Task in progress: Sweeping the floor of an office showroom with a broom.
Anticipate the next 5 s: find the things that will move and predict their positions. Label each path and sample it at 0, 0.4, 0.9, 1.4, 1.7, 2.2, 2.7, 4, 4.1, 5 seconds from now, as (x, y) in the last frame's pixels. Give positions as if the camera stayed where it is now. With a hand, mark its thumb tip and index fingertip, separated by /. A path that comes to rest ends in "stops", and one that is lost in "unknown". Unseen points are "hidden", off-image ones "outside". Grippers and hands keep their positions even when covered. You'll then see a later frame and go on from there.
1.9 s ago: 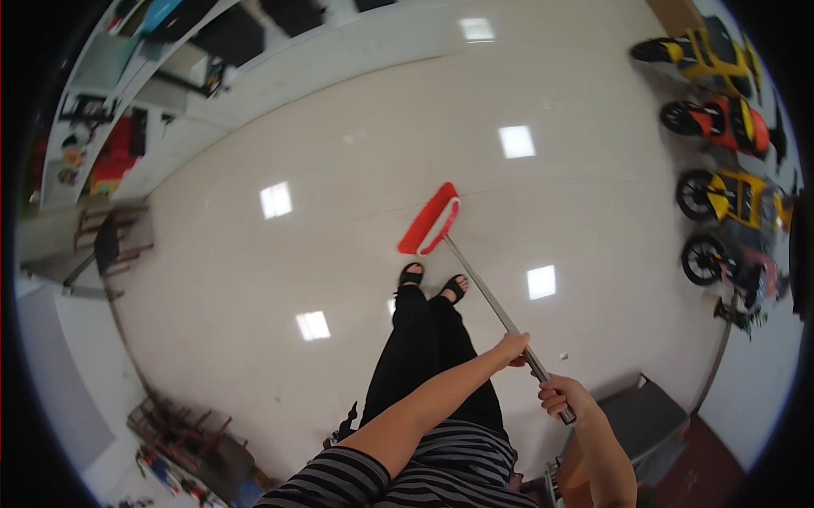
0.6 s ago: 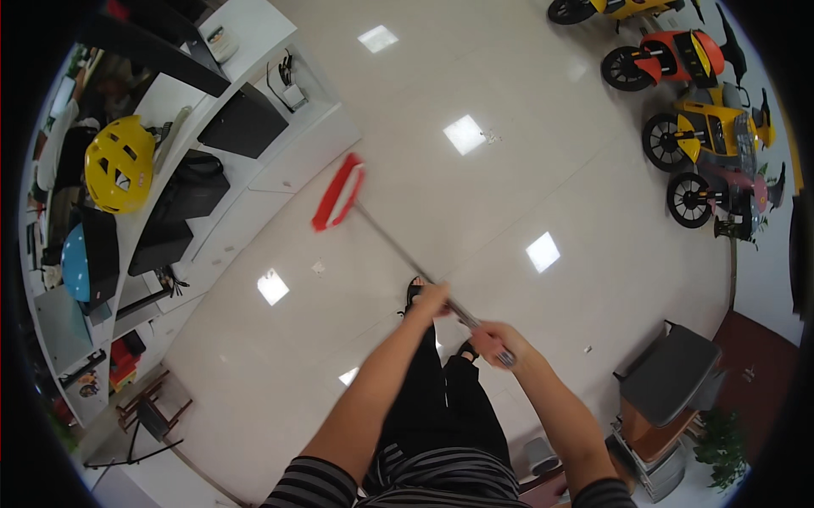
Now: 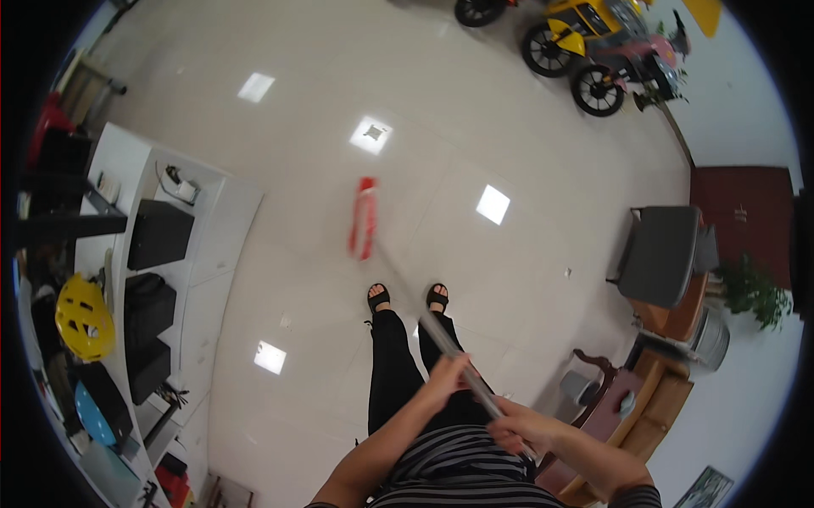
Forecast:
red broom with metal handle: (421, 312) (324, 342) (529, 287) (434, 329) (538, 293) (503, 216) (392, 133) (530, 132) (550, 130) outside
left hand: (464, 354)/(468, 364) (357, 342)/(359, 345) (548, 320)/(546, 331) (449, 338)/(446, 340) (548, 309)/(547, 313) (511, 249)/(508, 259) (409, 168)/(411, 183) (558, 178)/(554, 190) (574, 176)/(571, 186) (341, 14)/(343, 18)
right hand: (489, 429)/(477, 405) (386, 374)/(388, 372) (567, 377)/(561, 360) (500, 366)/(503, 364) (586, 340)/(582, 338) (559, 308)/(542, 290) (456, 167)/(449, 165) (593, 175)/(590, 172) (604, 165)/(593, 160) outside

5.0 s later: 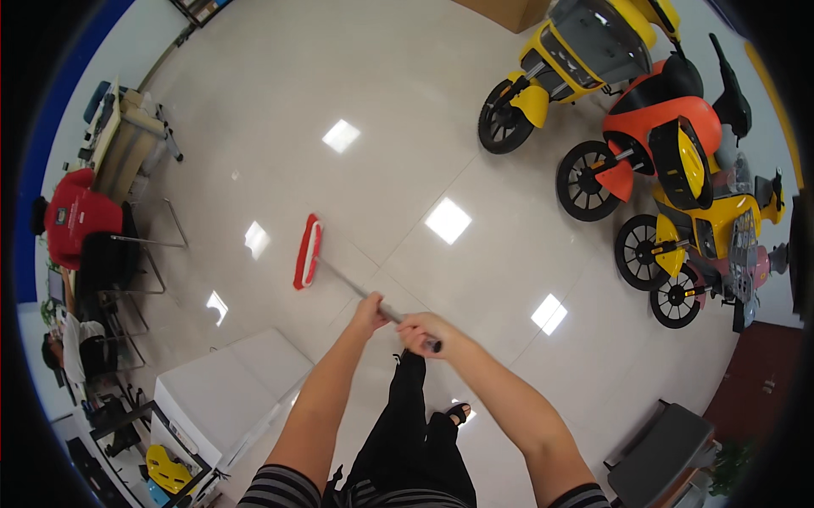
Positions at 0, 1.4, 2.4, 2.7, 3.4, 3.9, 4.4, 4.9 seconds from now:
red broom with metal handle: (357, 290) (561, 377) (335, 111) (362, 126) (452, 164) (574, 282) (557, 222) (558, 221)
left hand: (384, 295)/(387, 301) (571, 419)/(561, 430) (350, 130)/(356, 142) (417, 154)/(415, 167) (473, 213)/(466, 221) (582, 329)/(574, 340) (565, 271)/(556, 279) (579, 282)/(569, 293)
right hand: (404, 329)/(412, 327) (583, 461)/(575, 449) (366, 130)/(364, 131) (429, 151)/(425, 152) (495, 232)/(476, 224) (617, 359)/(601, 347) (601, 308)/(588, 291) (595, 294)/(582, 281)

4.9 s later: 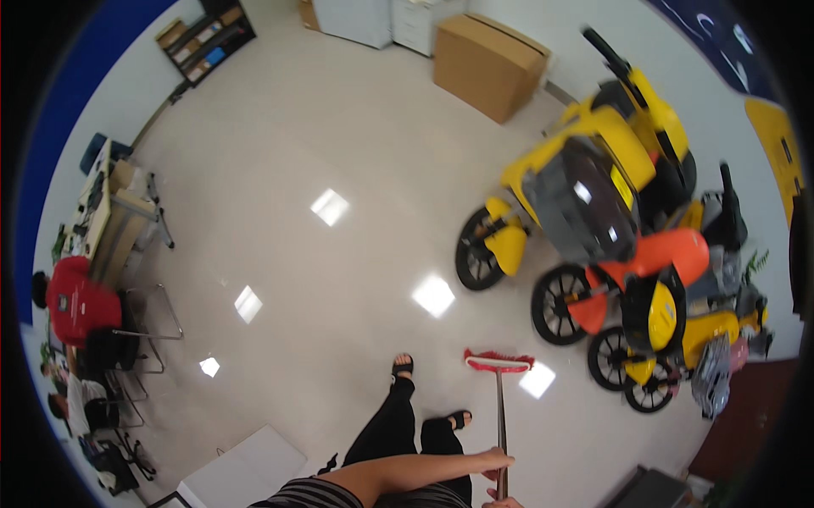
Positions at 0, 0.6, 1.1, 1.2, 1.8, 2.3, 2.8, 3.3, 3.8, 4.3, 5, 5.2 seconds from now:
red broom with metal handle: (501, 423) (386, 270) (305, 200) (287, 191) (245, 90) (217, 71) (208, 53) (208, 32) (194, 40) (200, 37) (202, 46) (214, 37)
left hand: (513, 462)/(504, 468) (411, 286)/(407, 294) (326, 229)/(320, 238) (311, 221)/(305, 228) (260, 118)/(256, 121) (226, 95)/(223, 96) (217, 73)/(213, 74) (213, 46)/(210, 46) (201, 52)/(198, 53) (205, 45)/(203, 46) (207, 53)/(207, 54) (221, 39)/(222, 40)
right hand: (501, 501)/(492, 493) (458, 340)/(444, 335) (352, 182)/(343, 196) (333, 153)/(323, 168) (256, 47)/(251, 54) (229, 32)/(225, 39) (215, 23)/(212, 26) (215, 10)/(212, 15) (201, 19)/(198, 22) (203, 20)/(202, 23) (207, 32)/(206, 35) (216, 20)/(215, 24)

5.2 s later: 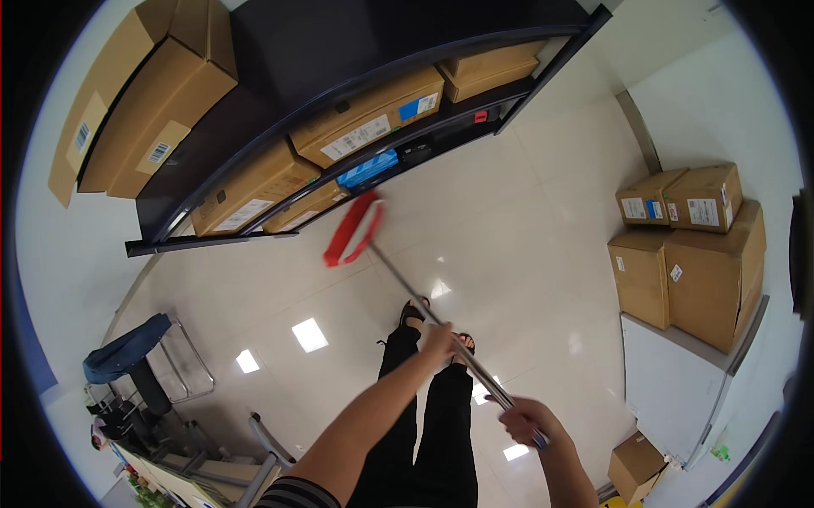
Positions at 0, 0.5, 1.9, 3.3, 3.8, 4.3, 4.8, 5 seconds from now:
red broom with metal handle: (426, 309) (402, 340) (556, 269) (577, 381) (539, 390) (498, 390) (543, 480) (556, 476)
left hand: (454, 327)/(455, 332) (443, 366)/(443, 370) (544, 275)/(542, 281) (572, 423)/(559, 415) (534, 423)/(529, 426) (497, 409)/(492, 411) (532, 491)/(525, 495) (538, 499)/(528, 500)
right hand: (508, 415)/(489, 402) (512, 474)/(491, 455) (616, 351)/(598, 340) outside/(578, 491) (549, 504)/(538, 488) outside/(497, 490) outside outside

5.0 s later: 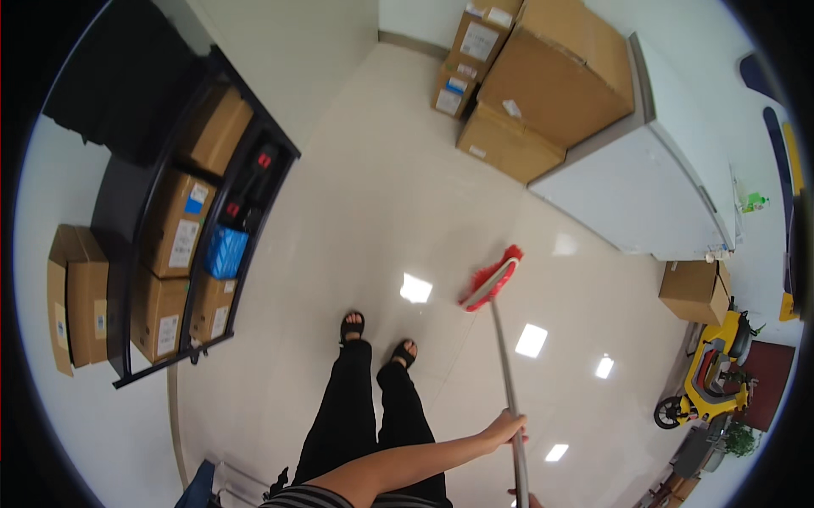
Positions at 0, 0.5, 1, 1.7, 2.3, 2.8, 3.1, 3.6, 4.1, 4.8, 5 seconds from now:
red broom with metal handle: (509, 381) (385, 226) (373, 68) (366, 112) (357, 78) (368, 161) (353, 117) (379, 224) (318, 247) (405, 192) (453, 191)
left hand: (525, 416)/(519, 422) (417, 285)/(404, 288) (327, 198)/(333, 201) (311, 234)/(318, 236) (314, 246)/(320, 249) (385, 178)/(388, 196) (360, 140)/(355, 146) (407, 260)/(403, 267) (330, 272)/(326, 276) (443, 218)/(446, 224) (491, 224)/(493, 232)
right hand: outside/(514, 492) (426, 365)/(425, 363) (368, 112)/(359, 123) (371, 155)/(355, 169) (356, 116)/(353, 131) (400, 239)/(395, 258) (334, 165)/(333, 170) (433, 317)/(437, 310) (374, 260)/(380, 260) (500, 221)/(476, 220) (542, 239)/(526, 243)

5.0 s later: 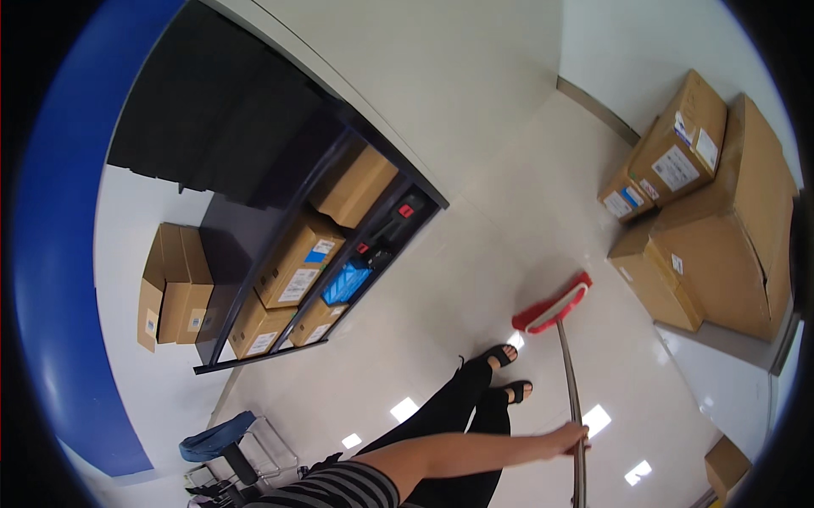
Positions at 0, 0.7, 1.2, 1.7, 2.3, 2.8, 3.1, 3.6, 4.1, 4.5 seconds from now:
red broom with metal handle: (574, 398) (591, 445) (616, 457) (608, 365) (636, 446) (639, 451) (630, 503) outside outside outside
left hand: (587, 428)/(585, 435) (587, 464)/(582, 466) (601, 477)/(593, 481) (590, 370)/(584, 378) (617, 476)/(608, 483) (622, 460)/(615, 464) outside outside outside outside
right hand: outside/(576, 504) outside outside (599, 461)/(598, 445) outside outside outside outside outside outside

